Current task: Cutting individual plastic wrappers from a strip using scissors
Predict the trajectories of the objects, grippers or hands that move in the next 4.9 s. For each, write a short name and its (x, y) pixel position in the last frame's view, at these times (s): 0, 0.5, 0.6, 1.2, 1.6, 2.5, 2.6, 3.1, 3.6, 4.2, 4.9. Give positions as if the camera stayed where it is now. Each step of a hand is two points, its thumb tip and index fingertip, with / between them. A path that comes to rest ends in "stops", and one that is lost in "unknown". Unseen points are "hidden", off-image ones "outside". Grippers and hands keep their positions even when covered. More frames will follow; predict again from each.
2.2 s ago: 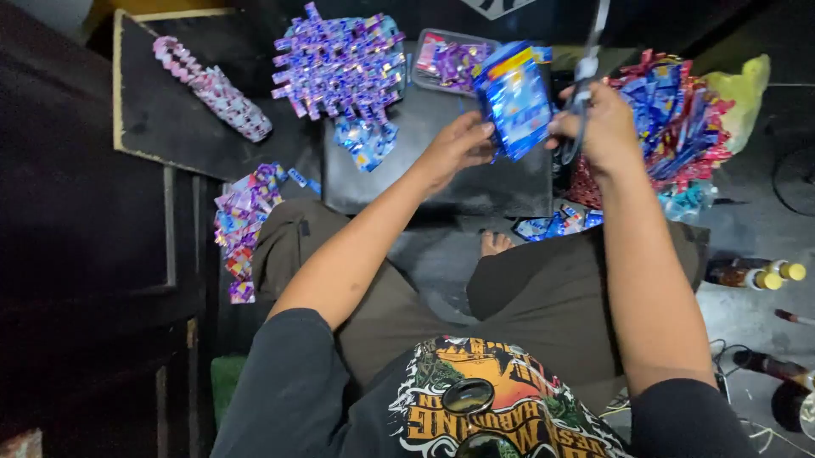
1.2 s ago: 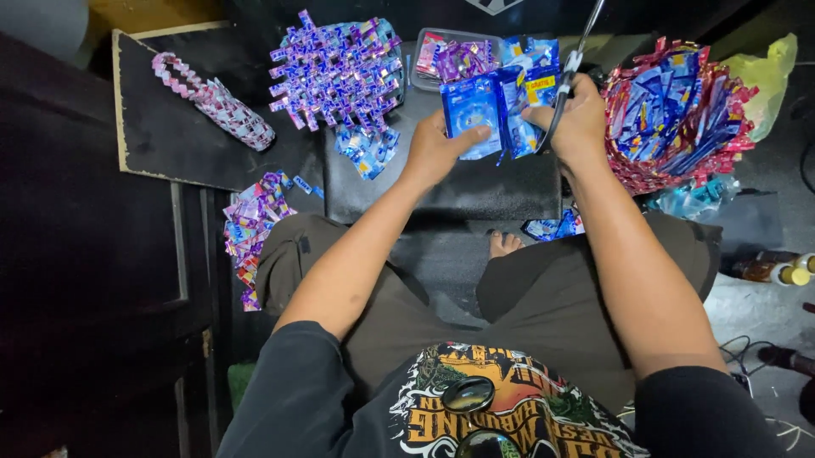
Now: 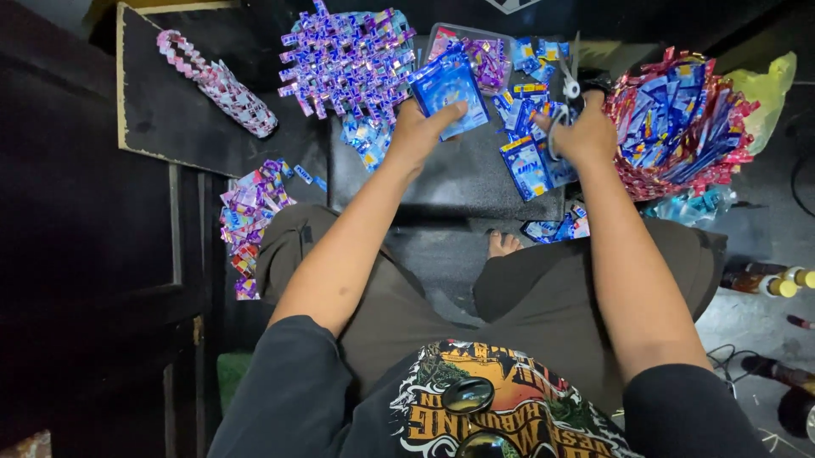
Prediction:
scissors with black and white handles: (572, 89) (548, 73) (561, 71) (545, 83) (481, 127) (489, 118) (488, 118) (487, 119) (495, 113) (552, 70) (544, 73)
small blue plastic wrapper: (450, 93) (477, 108) (496, 102) (455, 70) (440, 57) (453, 63) (452, 62) (450, 63) (460, 72) (478, 99) (477, 131)
strip of blue plastic wrappers: (535, 159) (587, 130) stops
left hand: (467, 100)/(460, 102) (485, 116)/(472, 125) (484, 113)/(477, 90) (450, 81)/(443, 75) (438, 69)/(432, 59) (450, 76)/(443, 61) (450, 75)/(442, 63) (450, 75)/(440, 65) (460, 83)/(453, 69) (469, 103)/(470, 96) (483, 110)/(482, 106)
right hand: (536, 119)/(579, 104) (506, 118)/(529, 92) (522, 109)/(552, 79) (512, 115)/(526, 99) (469, 150)/(468, 146) (476, 139)/(473, 142) (475, 139)/(473, 142) (470, 141)/(473, 145) (480, 133)/(479, 138) (507, 107)/(536, 89) (507, 122)/(524, 92)

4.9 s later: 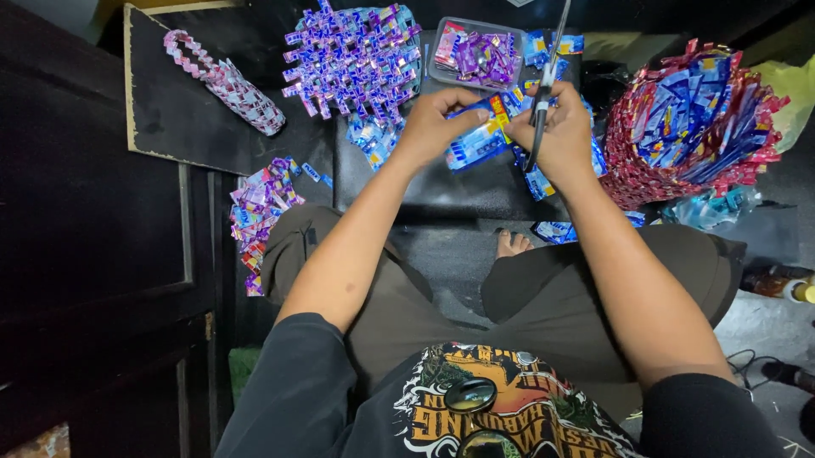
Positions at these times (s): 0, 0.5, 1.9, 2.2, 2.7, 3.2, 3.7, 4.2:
scissors with black and white handles: (549, 75) (539, 83) (480, 123) (481, 123) (483, 124) (489, 125) (559, 71) (504, 101)
small blue plastic wrapper: (479, 135) (475, 87) (446, 65) (447, 65) (452, 74) (460, 89) (480, 107) (451, 80)
left hand: (485, 114)/(484, 109) (479, 107)/(471, 95) (450, 84)/(439, 68) (450, 85)/(438, 67) (456, 90)/(446, 72) (467, 102)/(459, 83) (469, 110)/(474, 110) (465, 92)/(459, 81)
right hand: (510, 126)/(528, 94) (501, 120)/(520, 103) (468, 149)/(469, 147) (467, 149)/(469, 149) (468, 147)/(471, 152) (471, 143)/(473, 147) (509, 113)/(535, 90) (480, 137)/(493, 120)

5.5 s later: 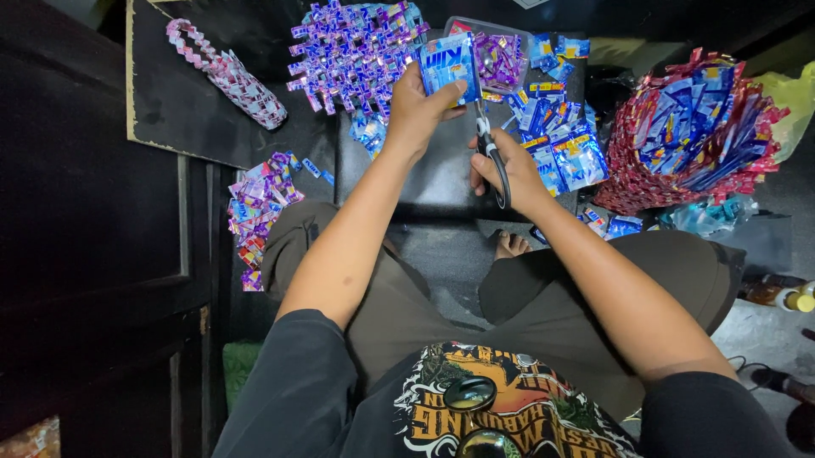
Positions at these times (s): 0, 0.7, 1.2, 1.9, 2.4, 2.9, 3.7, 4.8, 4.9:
scissors with black and white handles: (483, 126) (482, 128) (487, 124) (491, 121) (490, 121) (573, 69) (487, 122) stops
small blue plastic wrapper: (448, 69) (448, 70) (458, 79) (462, 85) (462, 85) (489, 117) (446, 66) stops
left hand: (461, 83)/(449, 68) (462, 83)/(451, 68) (472, 92)/(460, 80) (475, 100)/(464, 89) (474, 99)/(465, 87) (478, 121)/(479, 123) (456, 80)/(452, 77) stops
right hand: (472, 156)/(472, 150) (469, 155)/(472, 153) (473, 150)/(476, 151) (476, 145)/(478, 146) (474, 148)/(477, 146) (517, 115)/(551, 87) (472, 155)/(476, 138) (471, 157)/(470, 150) (471, 157)/(470, 151)

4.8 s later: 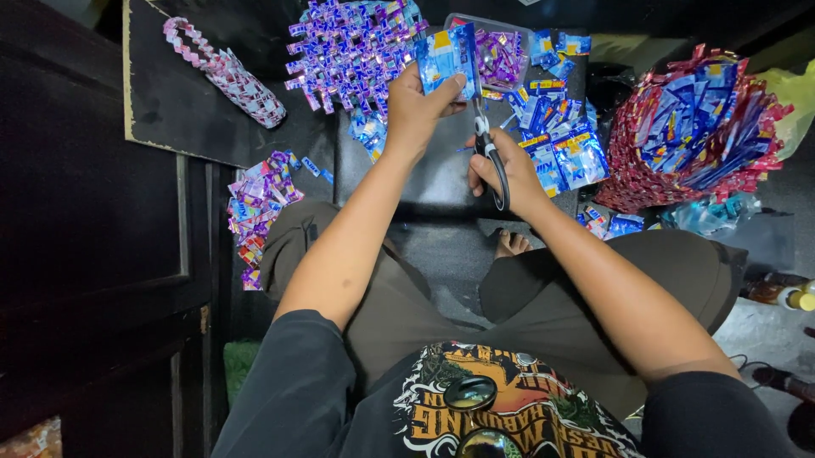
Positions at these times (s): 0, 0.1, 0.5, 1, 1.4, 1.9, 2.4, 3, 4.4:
scissors with black and white handles: (481, 125) (481, 125) (480, 126) (485, 122) (485, 123) (489, 121) (492, 120) (499, 114) (476, 130)
small blue plastic wrapper: (447, 62) (446, 62) (446, 64) (453, 70) (453, 70) (459, 78) (466, 86) (456, 77) (469, 77)
left hand: (460, 80)/(453, 74) (460, 78)/(453, 74) (459, 78)/(453, 73) (468, 86)/(464, 80) (468, 86)/(463, 80) (475, 93)/(467, 92) (479, 101)/(469, 100) (460, 79)/(444, 93) (456, 82)/(440, 95)
right hand: (471, 157)/(469, 149) (470, 156)/(470, 150) (468, 156)/(469, 152) (472, 151)/(473, 148) (470, 153)/(473, 146) (473, 148)/(475, 144) (476, 143)/(477, 143) (482, 139)/(484, 134) (465, 160)/(466, 151)

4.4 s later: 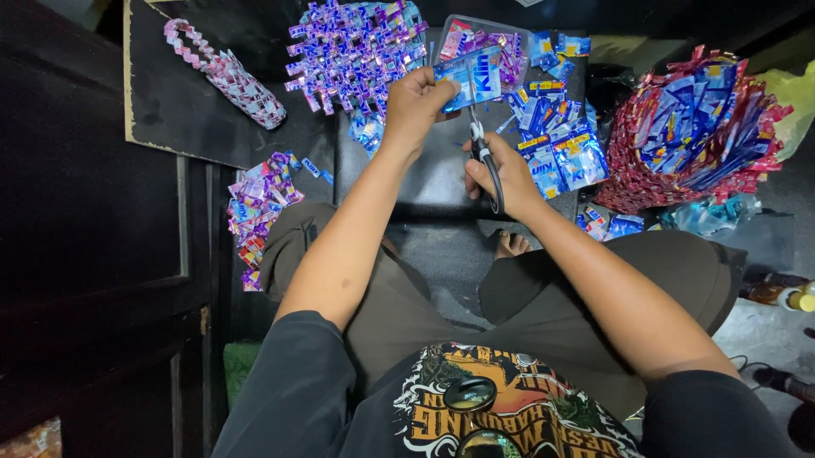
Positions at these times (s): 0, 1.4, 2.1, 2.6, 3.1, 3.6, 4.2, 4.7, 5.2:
scissors with black and white handles: (476, 131) (480, 127) (483, 128) (456, 151) (593, 101) (607, 108) (668, 71) (634, 75) (636, 76)
small blue plastic wrapper: (469, 79) (477, 89) (479, 89) (423, 53) (384, 128) hidden hidden hidden hidden
strip of blue plastic wrappers: (567, 164) (567, 164) (567, 164) (567, 164) (567, 164) (567, 164) (590, 148) (557, 132) (571, 129)
blue plastic wrapper with yellow band: hidden hidden hidden hidden hidden hidden (551, 138) (519, 126) (521, 114)
left hand: (456, 84)/(440, 97) (479, 93)/(477, 91) (466, 84)/(476, 96) (429, 59)/(430, 44) (402, 150)/(395, 140) (514, 175)/(490, 167) (549, 131)/(545, 130) (515, 123)/(513, 115) (517, 99)/(519, 101)
right hand: (465, 161)/(466, 152) (466, 158)/(469, 149) (468, 156)/(472, 149) (452, 188)/(459, 174) (575, 133)/(608, 110) (590, 140)/(620, 118) (626, 114)/(679, 86) (601, 114)/(643, 93) (595, 115)/(647, 91)

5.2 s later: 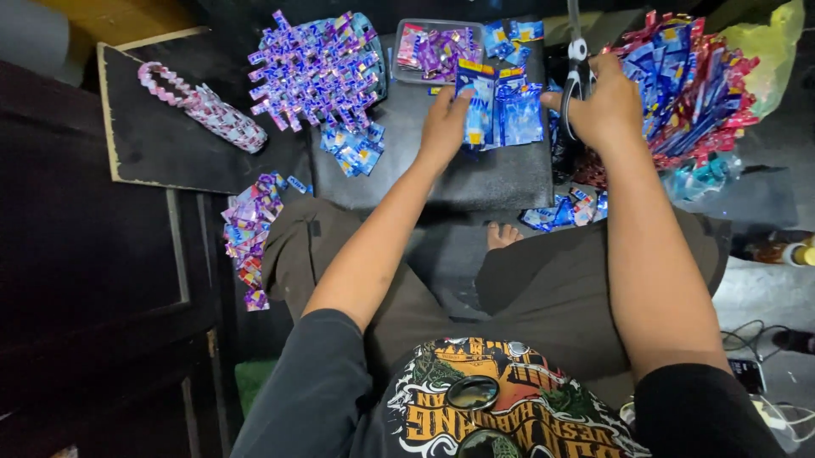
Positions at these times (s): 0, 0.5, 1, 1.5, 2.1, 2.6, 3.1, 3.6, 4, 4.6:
scissors with black and white handles: (577, 52) (544, 35) (549, 70) (511, 52) (530, 48) (447, 117) (450, 113) (450, 111) (450, 111) (456, 107)
strip of blue plastic wrappers: (516, 112) (490, 91) (507, 115) (483, 136) (501, 140) stops
blue plastic wrapper with yellow band: (475, 104) (434, 97) (354, 63) (389, 58) (448, 79) (388, 54) (397, 59) (395, 58) (395, 57) (405, 63)
left hand: (467, 90)/(473, 93) (416, 86)/(425, 87) (337, 56)/(327, 51) (384, 67)/(373, 49) (460, 95)/(453, 83) (400, 68)/(409, 70) (410, 71)/(418, 71) (409, 71)/(418, 75) (410, 70)/(418, 74) (419, 75)/(426, 78)
right hand: (544, 95)/(592, 65) (497, 90)/(525, 60) (552, 107)/(558, 88) (486, 81)/(502, 68) (491, 93)/(513, 68) (432, 145)/(434, 137) (435, 137)/(436, 138) (435, 135)/(438, 139) (433, 137)/(440, 141) (436, 132)/(445, 139)

